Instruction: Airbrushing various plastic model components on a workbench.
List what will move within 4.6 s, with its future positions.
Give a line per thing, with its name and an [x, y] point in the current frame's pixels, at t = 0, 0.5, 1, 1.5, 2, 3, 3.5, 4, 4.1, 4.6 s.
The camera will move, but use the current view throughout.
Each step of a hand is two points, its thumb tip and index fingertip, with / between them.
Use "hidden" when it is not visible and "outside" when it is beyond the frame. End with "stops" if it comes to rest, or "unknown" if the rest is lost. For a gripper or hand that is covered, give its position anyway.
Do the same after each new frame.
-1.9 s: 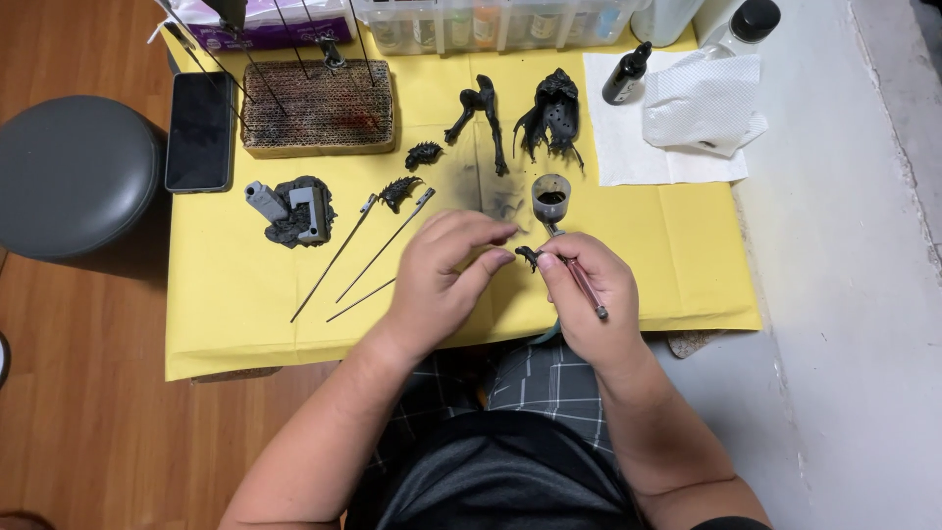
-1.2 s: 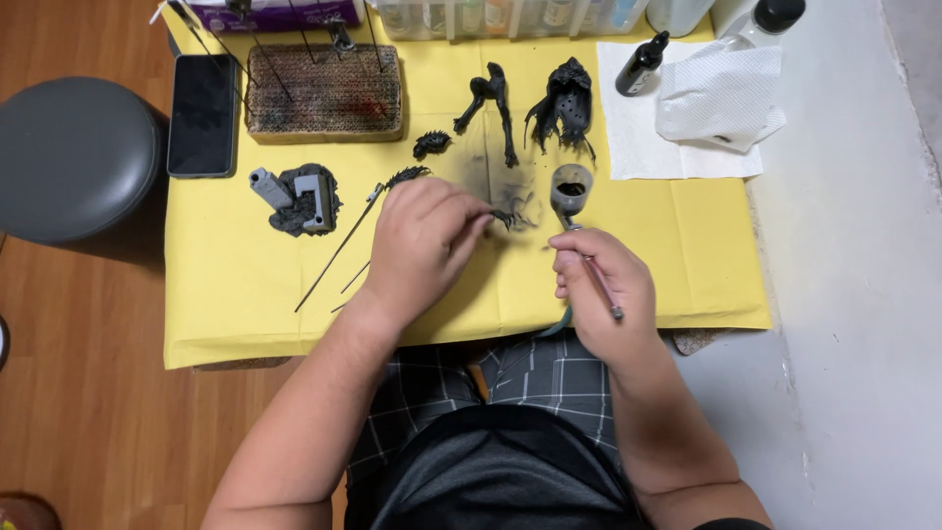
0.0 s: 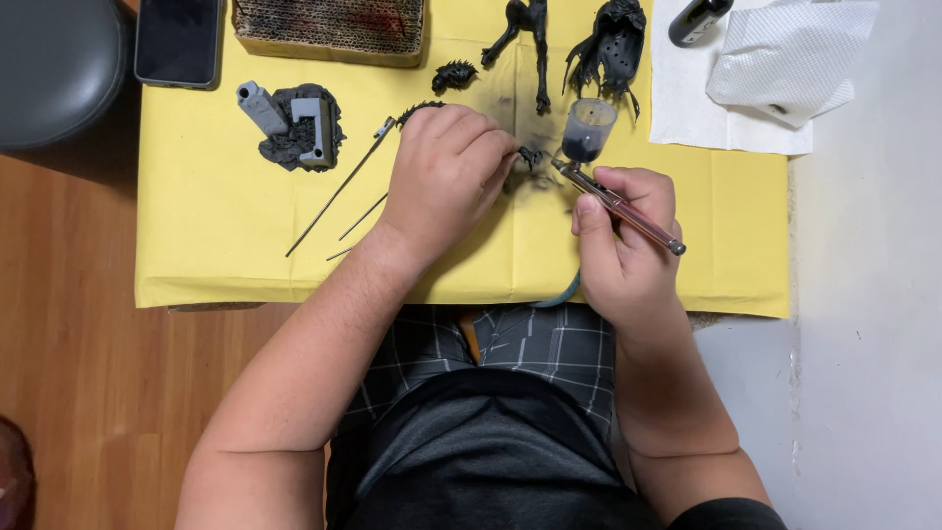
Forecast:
left hand: [510, 148]/[506, 149] [512, 148]/[505, 151] [512, 150]/[504, 152] [513, 149]/[503, 155] [508, 147]/[496, 152] [506, 150]/[496, 155] [502, 152]/[499, 158] [505, 152]/[504, 158] [504, 154]/[505, 160] [505, 165]/[510, 169]

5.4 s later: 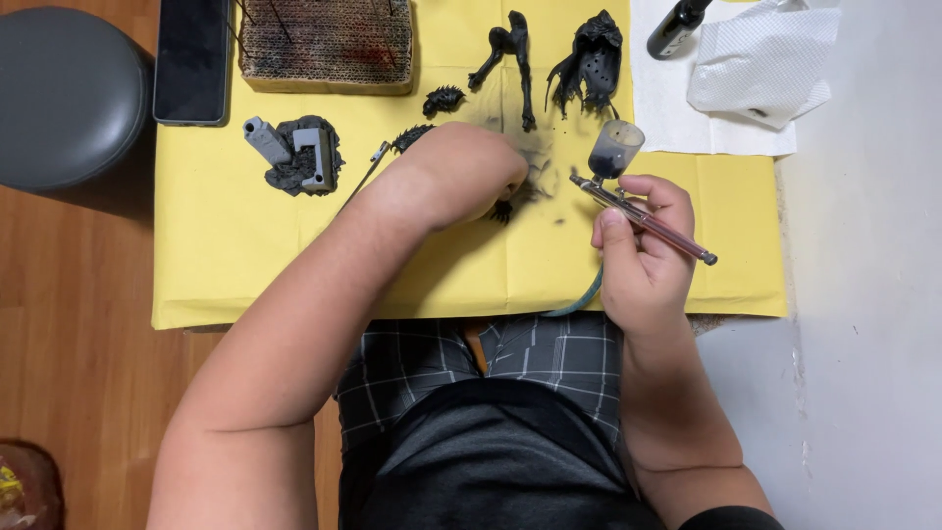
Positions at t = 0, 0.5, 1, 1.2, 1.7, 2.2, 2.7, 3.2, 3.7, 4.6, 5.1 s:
airbrush with red handle and paint cup: [629, 211] [612, 223] [574, 214] [570, 215] [567, 214] [568, 218] [581, 215] [583, 216] [580, 216] [565, 217] [613, 210]
left hand: [501, 179]/[496, 191] [494, 236]/[477, 209] [505, 220]/[485, 214] [499, 217]/[486, 210] [497, 214]/[484, 212] [499, 214]/[484, 211] [496, 218]/[481, 207] [503, 222]/[486, 203] [506, 210]/[484, 204] [497, 206]/[490, 204] [506, 212]/[499, 210]
right hand: [616, 208]/[623, 181] [602, 222]/[603, 196] [565, 217]/[558, 196] [563, 223]/[556, 201] [558, 220]/[556, 206] [563, 222]/[560, 208] [565, 215]/[566, 195] [574, 219]/[571, 193] [572, 220]/[566, 197] [560, 223]/[558, 205] [600, 210]/[603, 185]

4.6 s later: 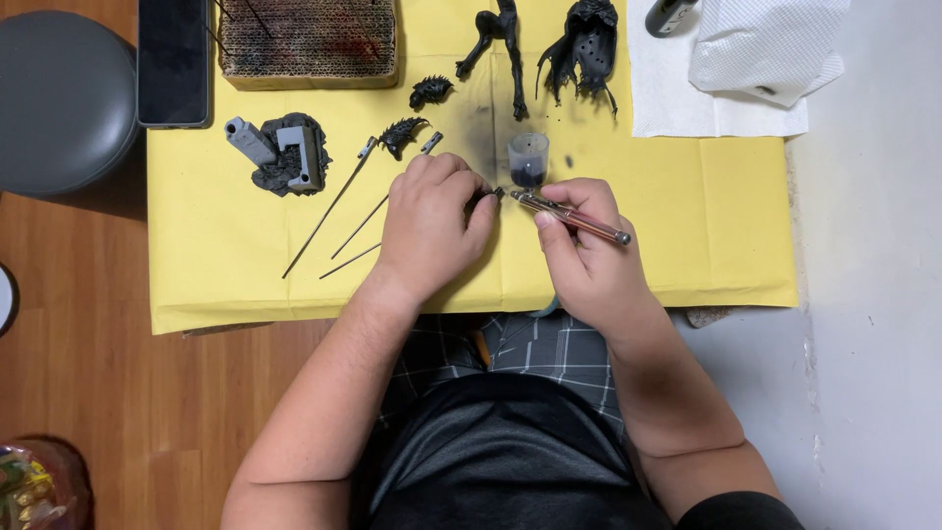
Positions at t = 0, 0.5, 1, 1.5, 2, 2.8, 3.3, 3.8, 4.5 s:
airbrush with red handle and paint cup: [558, 211] [609, 202] [597, 214] [576, 220] [570, 217] [573, 219] [602, 208] [600, 208] [611, 227]
small black claw model part: [492, 194] [502, 206] [502, 204] [496, 191] [498, 193] [496, 191] [494, 189] [497, 190] [508, 178]
left hand: [489, 200]/[482, 197] [499, 206]/[492, 204] [489, 213]/[488, 193] [479, 192]/[480, 183] [478, 189]/[483, 194] [478, 187]/[480, 186] [476, 201]/[479, 177] [490, 207]/[493, 178] [504, 190]/[511, 182]
right hand: [553, 217]/[550, 198] [595, 202]/[597, 175] [587, 215]/[586, 188] [569, 226]/[563, 202] [561, 221]/[561, 204] [564, 219]/[565, 203] [589, 207]/[596, 184] [590, 207]/[595, 183] [599, 218]/[599, 191]

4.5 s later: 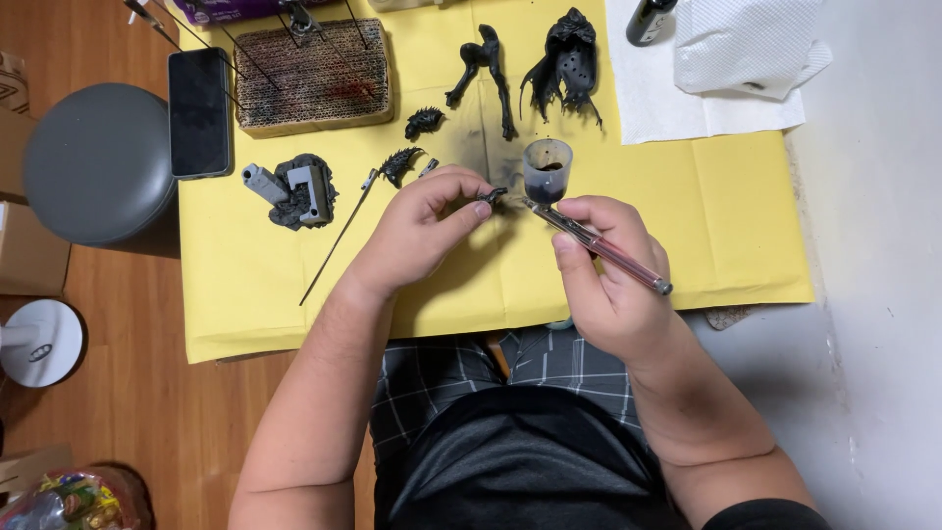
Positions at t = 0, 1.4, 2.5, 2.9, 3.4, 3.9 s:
airbrush with red handle and paint cup: [581, 236] [612, 216] [609, 209] [640, 232] [668, 253] [657, 229]
small black claw model part: [493, 196] [448, 145] [456, 141] stops
small black claw model part: [300, 16] [300, 16] [494, 171] [522, 217] [498, 196] [536, 183]
alligator clip stick: [306, 38] [306, 38] [435, 169] [449, 209] [442, 190] [473, 181]
left hand: [488, 208]/[495, 199] [436, 152]/[426, 146] [410, 169]/[424, 166] [424, 194]/[430, 193] [433, 191]/[448, 189] [447, 176]/[453, 190]
right hand: [569, 228]/[567, 202] [600, 215]/[603, 194] [595, 210]/[592, 189] [623, 230]/[627, 194] [643, 246]/[652, 212] [643, 222]/[640, 186]

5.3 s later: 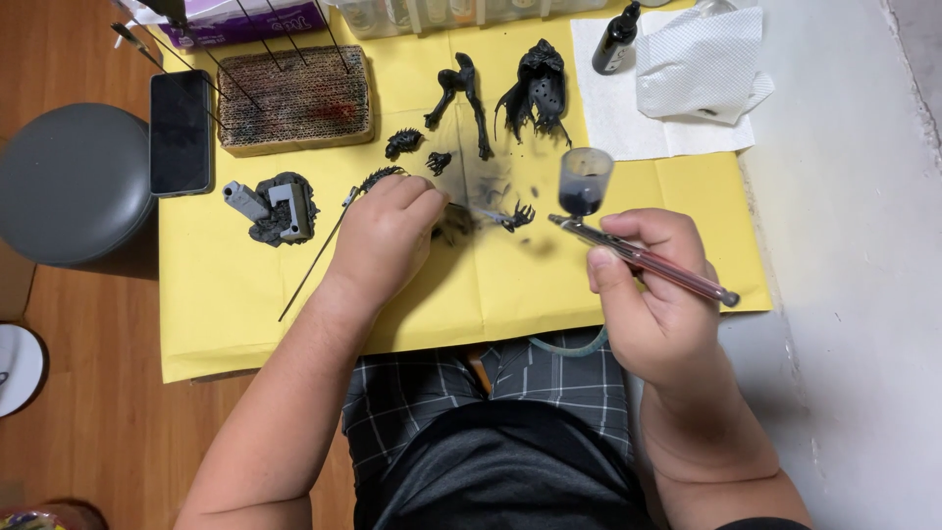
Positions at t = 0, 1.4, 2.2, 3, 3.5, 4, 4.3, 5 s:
airbrush with red handle and paint cup: [621, 250] [606, 260] [611, 262] [596, 236] [560, 231] [557, 237] [554, 237] [546, 225]
small black claw model part: [518, 218] [518, 227] [520, 215] [496, 201] [522, 234] [522, 239] [519, 239] [519, 232]
alligator clip stick: [456, 206] [455, 215] [453, 211] [478, 270] [494, 294] [490, 296] [486, 290] [401, 279]
left hand: [427, 195]/[431, 214] [418, 203]/[430, 216] [415, 206]/[424, 219] [480, 315]/[486, 312] [488, 337]/[494, 336] [489, 332]/[500, 326] [493, 268]/[504, 271] [447, 250]/[452, 252]
right hand: [608, 244]/[609, 222] [591, 253]/[592, 233] [595, 255]/[599, 232] [537, 241]/[560, 205] [514, 242]/[528, 208] [515, 247]/[523, 222] [513, 246]/[521, 224] [509, 236]/[517, 217]

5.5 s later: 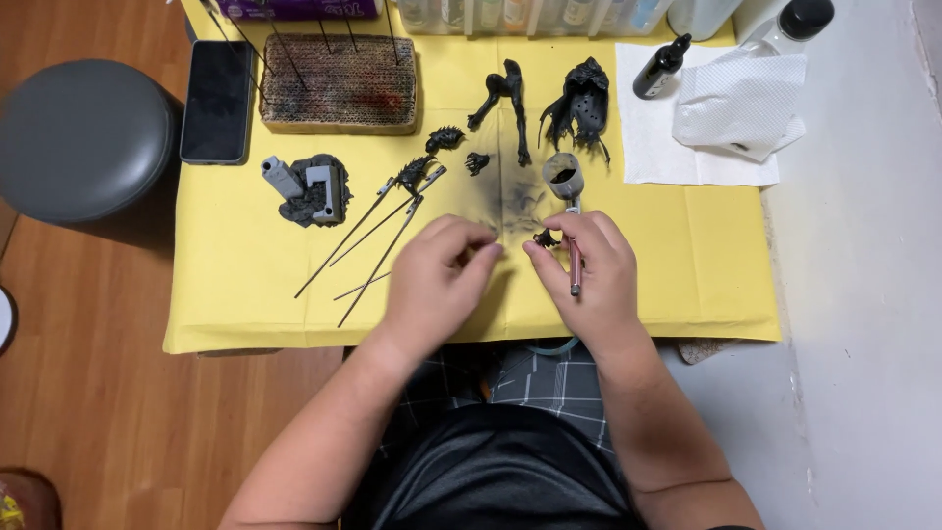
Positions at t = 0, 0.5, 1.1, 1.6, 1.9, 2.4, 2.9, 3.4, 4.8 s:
airbrush with red handle and paint cup: [571, 233] [549, 232] [611, 254] [626, 256] [619, 253] [584, 246] [565, 245] [574, 243] [563, 252]
small black claw model part: [546, 237] [529, 238] [529, 235] [518, 233] [515, 232] [511, 232] [510, 230] [498, 222] [500, 236]
left hand: [498, 249]/[495, 238] [488, 260]/[468, 271] [535, 253]/[503, 252] [514, 257]/[507, 232] [517, 262]/[492, 242] [497, 245]/[488, 245] [495, 241]/[488, 245] [498, 237]/[476, 239] [496, 251]/[490, 231]
right hand: [526, 243]/[543, 223] [512, 250]/[538, 228] [584, 259]/[585, 243] [612, 256]/[599, 249] [605, 251]/[596, 241] [574, 242]/[572, 220] [555, 243]/[555, 226] [564, 240]/[566, 218] [554, 251]/[549, 230]

